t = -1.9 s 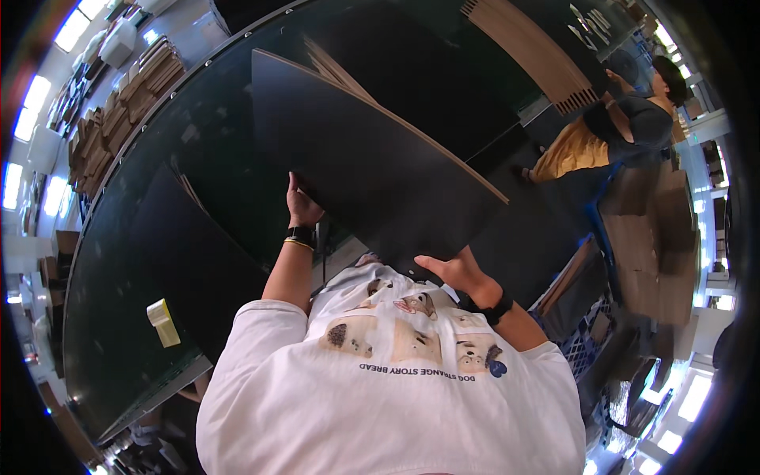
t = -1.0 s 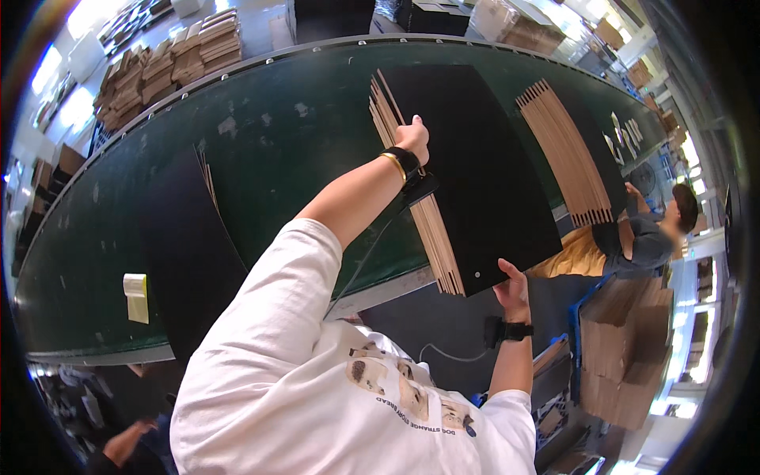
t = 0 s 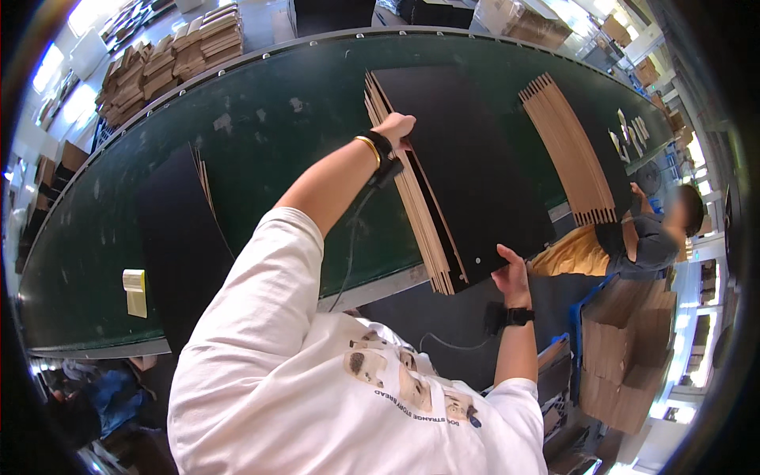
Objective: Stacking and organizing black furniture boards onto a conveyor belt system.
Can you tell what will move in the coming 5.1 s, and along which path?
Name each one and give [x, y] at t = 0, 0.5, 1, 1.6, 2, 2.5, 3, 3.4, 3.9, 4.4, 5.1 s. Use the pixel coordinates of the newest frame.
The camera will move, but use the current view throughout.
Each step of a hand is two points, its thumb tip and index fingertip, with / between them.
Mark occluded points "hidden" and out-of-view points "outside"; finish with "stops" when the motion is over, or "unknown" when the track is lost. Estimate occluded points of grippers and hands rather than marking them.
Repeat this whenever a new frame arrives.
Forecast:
black rectangular board: [465, 166] [462, 167] [461, 169] [471, 180] [469, 178] [467, 177] [455, 175] [466, 171] [466, 171] [466, 161] [451, 161]
left hand: [413, 125]/[409, 135] [396, 128]/[393, 132] [398, 129]/[402, 127] [396, 130]/[396, 128] [394, 127]/[396, 127] [393, 125]/[394, 127] [394, 128]/[393, 133] [406, 189]/[405, 198] [395, 203]/[370, 200] [406, 130]/[377, 138] [403, 130]/[380, 131]
right hand: [502, 245]/[496, 243] [502, 245]/[498, 244] [501, 253]/[497, 250] [497, 261]/[493, 263] [495, 261]/[490, 266] [494, 261]/[489, 272] [496, 262]/[489, 279] [551, 231]/[544, 239] [545, 203]/[543, 195] [515, 145]/[520, 140] [478, 123]/[485, 124]

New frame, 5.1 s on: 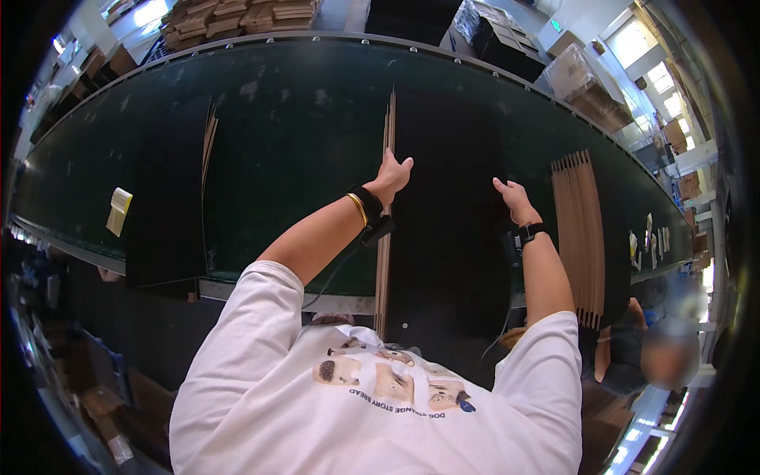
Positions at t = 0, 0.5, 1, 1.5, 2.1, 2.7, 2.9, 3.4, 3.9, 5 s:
black rectangular board: [449, 208] [448, 227] [448, 236] [453, 237] [461, 250] [455, 246] [457, 247] [456, 249] [454, 251] [450, 223]
left hand: [409, 160]/[389, 152] [408, 168]/[387, 165] [405, 264]/[381, 256] [398, 250]/[382, 243] [391, 319]/[374, 303] [387, 323]/[377, 313] [388, 323]/[378, 316] [386, 323]/[376, 319] [376, 325]/[369, 319] [268, 366]/[268, 363]
right hand: [493, 179]/[503, 182] [515, 204]/[519, 207] [502, 301]/[498, 299] [498, 295]/[493, 291] [504, 316]/[510, 303] [505, 312]/[511, 301] [506, 313]/[510, 302] [506, 313]/[510, 305] [505, 319]/[509, 308] [352, 363]/[356, 357]

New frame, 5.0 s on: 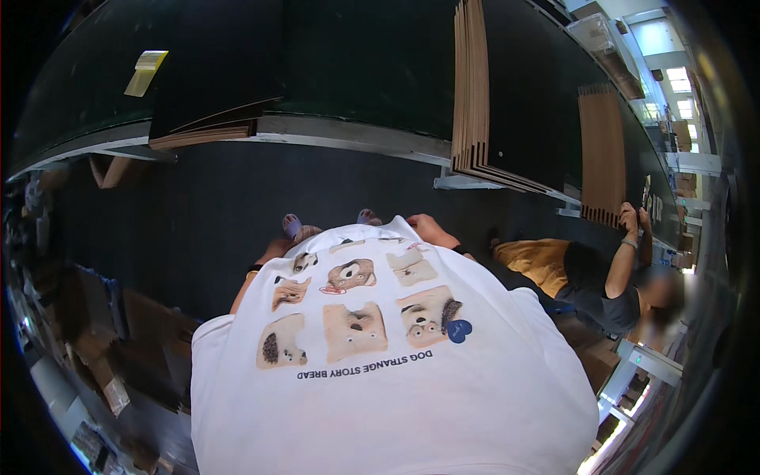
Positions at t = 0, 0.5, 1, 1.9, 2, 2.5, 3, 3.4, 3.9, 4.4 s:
stack of black boards: [220, 59] [220, 59] [220, 59] [220, 43] [221, 41] [206, 54] [213, 53] [223, 49] stops
left hand: [295, 247]/[293, 245] [246, 247]/[247, 246] [237, 258]/[241, 259] [185, 100]/[174, 98] [192, 99]/[177, 96] [200, 100]/[191, 92] [208, 99]/[192, 89] stops
right hand: [403, 230]/[404, 225] [340, 185]/[337, 182] [319, 79]/[324, 65] [281, 85]/[295, 68] [278, 88]/[291, 71] [247, 95]/[266, 69] [264, 93]/[291, 73] [284, 93]/[306, 85] stops

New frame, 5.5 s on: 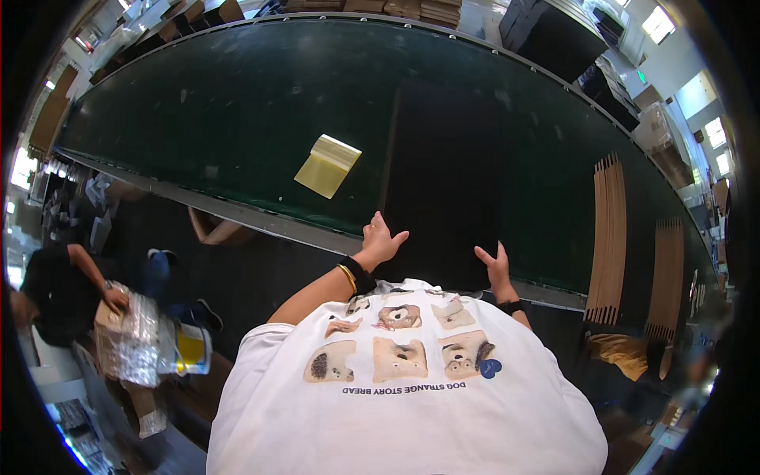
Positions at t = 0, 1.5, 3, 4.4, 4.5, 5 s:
stack of black boards: [444, 184] [449, 200] [449, 197] [454, 205] [455, 204] [448, 219]
left hand: [407, 236]/[376, 213] [385, 232]/[372, 221] [397, 236]/[367, 213] [335, 141]/[325, 144] stops
right hand: [478, 248]/[488, 237] [500, 261]/[497, 266] [502, 256]/[488, 264] [509, 273]/[502, 281] [509, 274]/[502, 283] [507, 281]/[499, 286]

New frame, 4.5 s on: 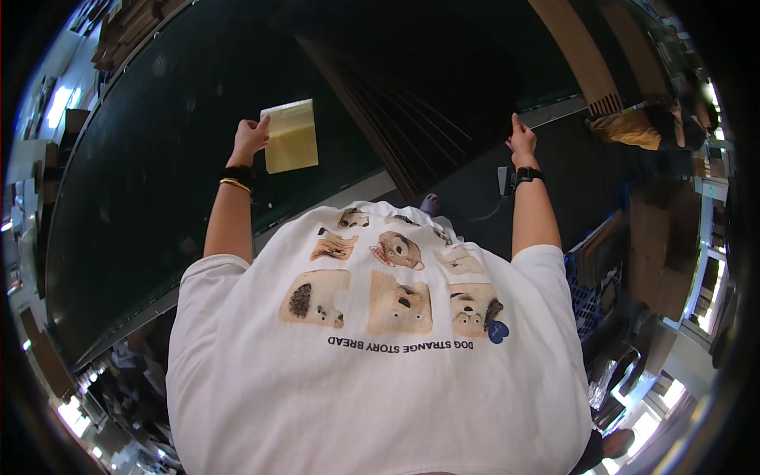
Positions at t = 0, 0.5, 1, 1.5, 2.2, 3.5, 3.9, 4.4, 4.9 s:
stack of black boards: [416, 83] [419, 99] [420, 99] [416, 103] [414, 97] [409, 68] stops
yellow sticker sheet: [290, 135] [292, 136] [293, 138] [292, 138] [288, 139] [371, 119] [374, 139] [373, 146] [372, 139]
left hand: [267, 116]/[258, 126] [268, 117]/[257, 120] [270, 122]/[263, 124] [270, 119]/[266, 121] [263, 118]/[263, 122] [351, 113]/[350, 101] [367, 112]/[361, 107] [370, 99]/[362, 106] [367, 101]/[358, 108]
right hand: [512, 113]/[508, 124] [514, 120]/[510, 128] [514, 112]/[508, 121] [508, 121]/[507, 126] [514, 106]/[507, 129] [428, 125]/[424, 113] [423, 136]/[425, 130] [452, 106]/[456, 105] [483, 97]/[493, 103]

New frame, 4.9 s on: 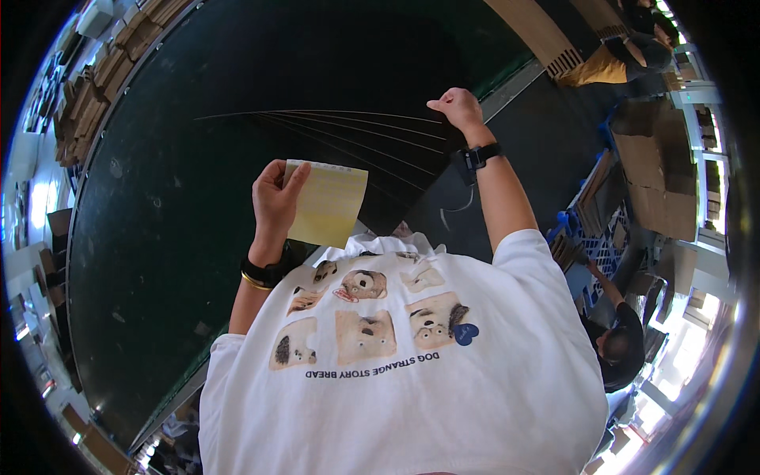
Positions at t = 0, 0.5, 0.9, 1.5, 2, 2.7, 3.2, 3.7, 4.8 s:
yellow sticker sheet: [324, 203] [333, 188] [341, 188] [342, 200] [343, 201] [352, 194] [357, 205] [356, 205] [363, 208]
small round sticker: [431, 104] [415, 99] [428, 104] stops
small round sticker: hidden hidden hidden [410, 130] [438, 126] stops
small round sticker: hidden hidden hidden hidden hidden hidden [380, 176] [434, 139] [434, 138]
left hand: [307, 166]/[303, 173] [318, 157]/[313, 161] [327, 158]/[322, 158] [327, 157]/[324, 163] [327, 162]/[323, 169] [341, 164]/[337, 162] [346, 168]/[341, 172] [345, 170]/[339, 175] [355, 175]/[350, 177]
right hand: [430, 102]/[442, 104] [415, 109]/[430, 115] [370, 165]/[367, 160] [411, 133]/[415, 133] [436, 127]/[454, 136] [383, 169]/[381, 164] [386, 173]/[387, 168] [435, 138]/[446, 144] [383, 179]/[387, 174]

